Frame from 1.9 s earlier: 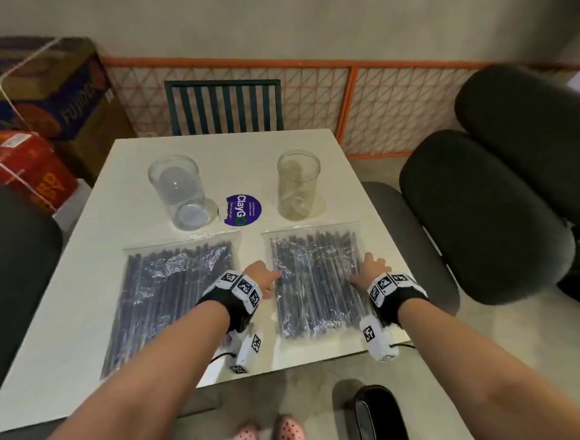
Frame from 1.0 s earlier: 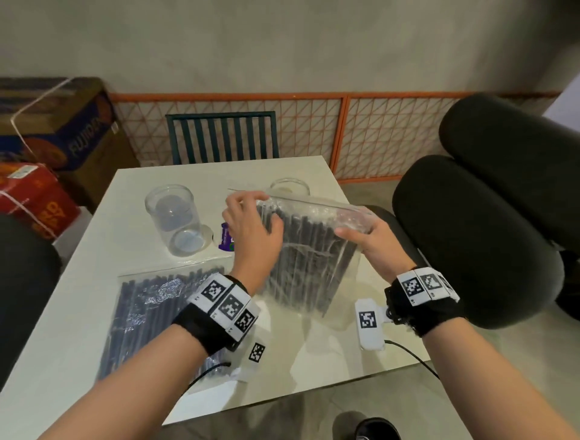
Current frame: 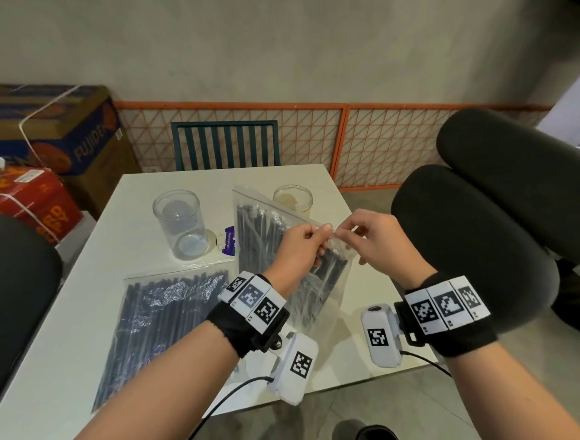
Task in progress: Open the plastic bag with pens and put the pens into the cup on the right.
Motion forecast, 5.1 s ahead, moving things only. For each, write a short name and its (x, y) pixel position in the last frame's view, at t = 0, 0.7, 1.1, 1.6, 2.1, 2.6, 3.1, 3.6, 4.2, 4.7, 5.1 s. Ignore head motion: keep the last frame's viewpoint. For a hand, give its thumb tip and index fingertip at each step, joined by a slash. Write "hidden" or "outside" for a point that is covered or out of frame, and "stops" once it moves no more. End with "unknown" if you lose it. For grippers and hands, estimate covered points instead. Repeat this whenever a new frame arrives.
clear plastic zip bag: (290, 260) (286, 264) (290, 261) (290, 266) (295, 260) (296, 262) (292, 267) (300, 261) (289, 247) (292, 244) (282, 252)
bunch of thin wrapped black pens: (290, 265) (286, 269) (292, 268) (293, 270) (298, 267) (296, 267) (299, 270) (302, 263) (294, 247) (296, 246) (286, 252)
left hand: (329, 225)/(328, 242) (331, 242)/(337, 254) (302, 225)/(311, 240) (272, 211)/(281, 223) (283, 224)/(288, 231) (253, 227)/(253, 237) (268, 215)/(266, 217) (271, 228)/(278, 239) (277, 267)/(285, 255) (290, 277)/(291, 255) (254, 260)/(223, 229)
right hand: (336, 229)/(339, 235) (332, 225)/(328, 231) (336, 214)/(330, 222) (297, 217)/(295, 221) (299, 209)/(297, 201) (309, 196)/(304, 201) (293, 206)/(289, 210) (340, 231)/(339, 232) (322, 252)/(321, 241) (314, 265)/(313, 246) (308, 281)/(295, 270)

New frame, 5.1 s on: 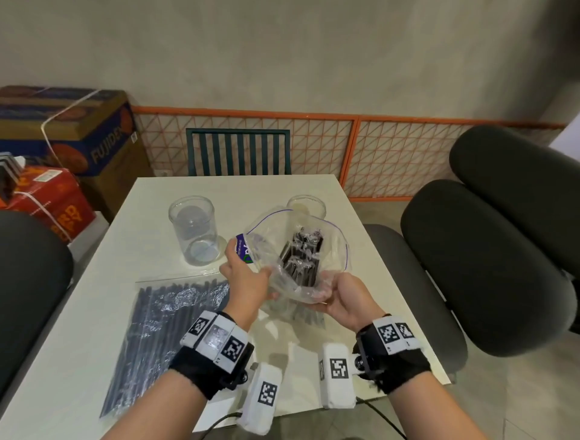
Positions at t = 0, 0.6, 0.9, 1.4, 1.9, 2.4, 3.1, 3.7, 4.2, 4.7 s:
clear plastic zip bag: (297, 263) (305, 286) (307, 292) (308, 294) (304, 298) (295, 303) (290, 261) (295, 174) (318, 125) (307, 149)
bunch of thin wrapped black pens: (301, 263) (303, 285) (307, 280) (308, 279) (302, 274) (299, 276) (296, 276) (296, 213) (316, 146) (307, 169)
left hand: (268, 270)/(239, 237) (278, 247)/(278, 267) (271, 260)/(277, 271) (286, 268)/(265, 253) (279, 275)/(273, 280) (265, 288)/(274, 285) (252, 243)/(281, 257) (292, 193)/(286, 186) (323, 154)/(325, 154) (298, 176)/(298, 154)
right hand: (322, 293)/(310, 282) (339, 238)/(336, 246) (342, 248)/(338, 255) (337, 290)/(333, 279) (334, 270)/(324, 277) (313, 287)/(303, 288) (303, 233)/(300, 246) (293, 195)/(326, 165) (314, 154)/(326, 123) (309, 169)/(318, 146)

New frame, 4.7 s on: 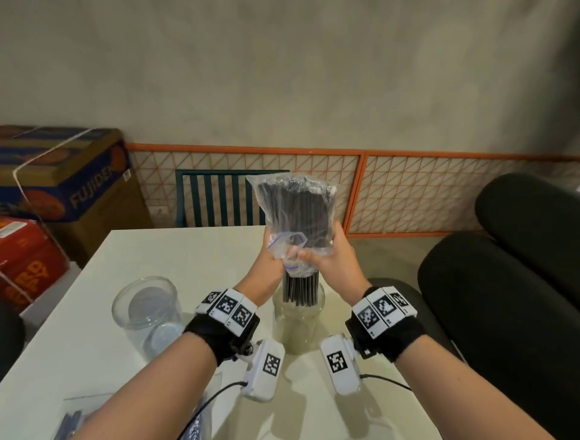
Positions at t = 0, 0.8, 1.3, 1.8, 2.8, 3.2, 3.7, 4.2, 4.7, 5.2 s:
clear plastic zip bag: (297, 222) (302, 262) (297, 238) (274, 216) (317, 297) (314, 279) (297, 268) (289, 297) outside outside
bunch of thin wrapped black pens: (300, 240) (301, 281) (299, 301) stops
left hand: (287, 255)/(287, 226) (307, 256)/(300, 229) (291, 207)/(301, 197) (228, 165)/(250, 162) (270, 335)/(241, 345) (282, 256)/(284, 250) (238, 234)/(243, 233) (232, 286)/(247, 283) (266, 426)/(232, 397) outside/(286, 421)
right hand: (299, 253)/(311, 221) (307, 267)/(326, 221) (312, 237)/(339, 184) (334, 275)/(341, 270) (343, 212)/(342, 213) (328, 191)/(341, 152) (359, 262)/(366, 295) (368, 311)/(371, 310) outside/(390, 431) outside

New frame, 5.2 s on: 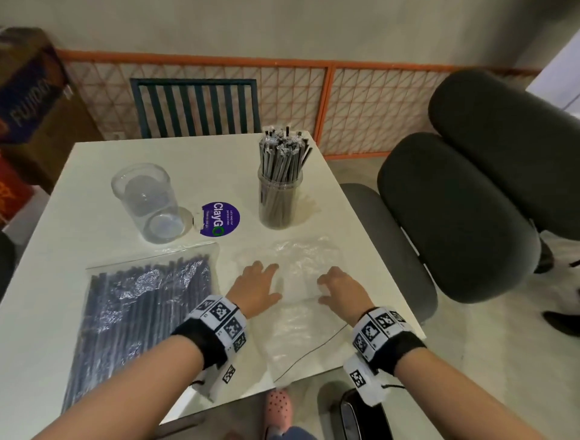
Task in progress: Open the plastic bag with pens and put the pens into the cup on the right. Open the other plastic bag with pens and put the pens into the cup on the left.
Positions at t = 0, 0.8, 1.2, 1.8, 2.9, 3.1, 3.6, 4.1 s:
clear plastic zip bag: (299, 299) (303, 276) (280, 253) stops
clear plastic zip bag: (140, 322) (140, 322) (162, 315) (125, 300) outside outside (34, 240) (91, 244)
bunch of thick wrapped black pens: (140, 325) (140, 325) (162, 318) (125, 305) outside outside (27, 247) (86, 249)
left hand: (282, 294)/(276, 260) (286, 326)/(288, 271) (176, 259)/(161, 243) (92, 286)/(75, 280) (113, 178)/(128, 191) (130, 177)/(142, 196) (155, 182)/(160, 210) (179, 214)/(176, 231)
right hand: (319, 297)/(316, 276) (334, 321)/(316, 267) (229, 262)/(237, 253) (175, 267)/(177, 257) (122, 205)/(136, 170) (137, 182)/(139, 178) (158, 193)/(169, 198) (196, 186)/(195, 191)

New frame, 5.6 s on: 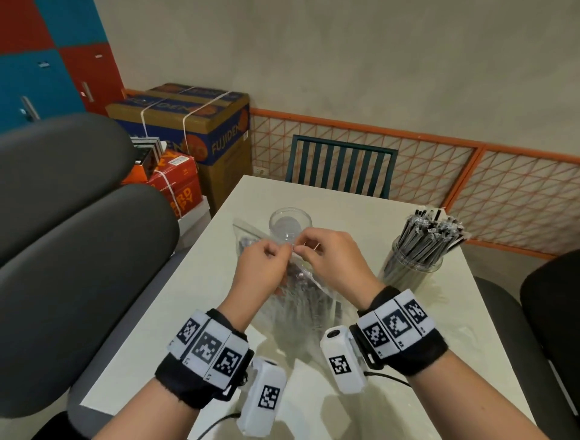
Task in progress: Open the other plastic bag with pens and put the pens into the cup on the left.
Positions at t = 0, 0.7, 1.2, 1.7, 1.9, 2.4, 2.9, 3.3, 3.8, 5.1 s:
clear plastic zip bag: (290, 295) (289, 301) (291, 295) (294, 290) (296, 296) (287, 296) (284, 293) (287, 294) (284, 297) (285, 305)
bunch of thick wrapped black pens: (292, 301) (291, 299) (291, 295) (292, 290) (298, 290) (290, 283) (286, 278) (290, 272) (285, 277) (286, 286)
left hand: (288, 241)/(289, 257) (264, 231)/(253, 234) (253, 248)/(243, 226) (248, 255)/(249, 254) (259, 257)/(256, 255) (253, 270)/(247, 251) (237, 316)/(241, 301) (277, 289)/(274, 299) (259, 311)/(259, 294) (246, 277)/(258, 285)
right hand: (293, 245)/(292, 251) (286, 234)/(284, 239) (302, 228)/(299, 234) (335, 244)/(333, 259) (332, 251)/(323, 260) (322, 285)/(340, 243) (329, 267)/(322, 269) (305, 302)/(303, 275) (326, 283)/(333, 282) (330, 282)/(326, 296)

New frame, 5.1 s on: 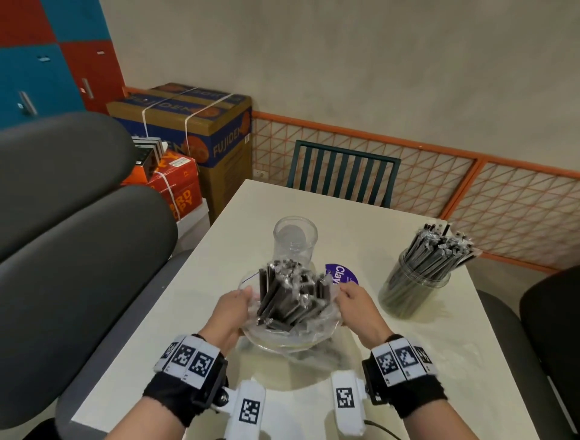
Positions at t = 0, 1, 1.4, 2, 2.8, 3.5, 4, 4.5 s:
clear plastic zip bag: (290, 319) (296, 328) (299, 310) (276, 198) (288, 154) (306, 128) (291, 160) (288, 170)
bunch of thick wrapped black pens: (292, 299) (302, 311) (299, 318) (269, 255) (292, 188) (310, 145) (295, 175) (294, 180)
left hand: (251, 288)/(263, 297) (275, 294)/(282, 307) (271, 294)/(284, 298) (261, 195)/(278, 203) (299, 168)/(312, 174) (319, 141)/(316, 140) (297, 171)/(290, 152) (296, 173)/(283, 165)
right hand: (337, 296)/(333, 311) (318, 300)/(305, 302) (332, 274)/(325, 298) (285, 207)/(310, 185) (283, 193)/(305, 145) (304, 159)/(326, 116) (288, 188)/(301, 159) (287, 194)/(301, 167)

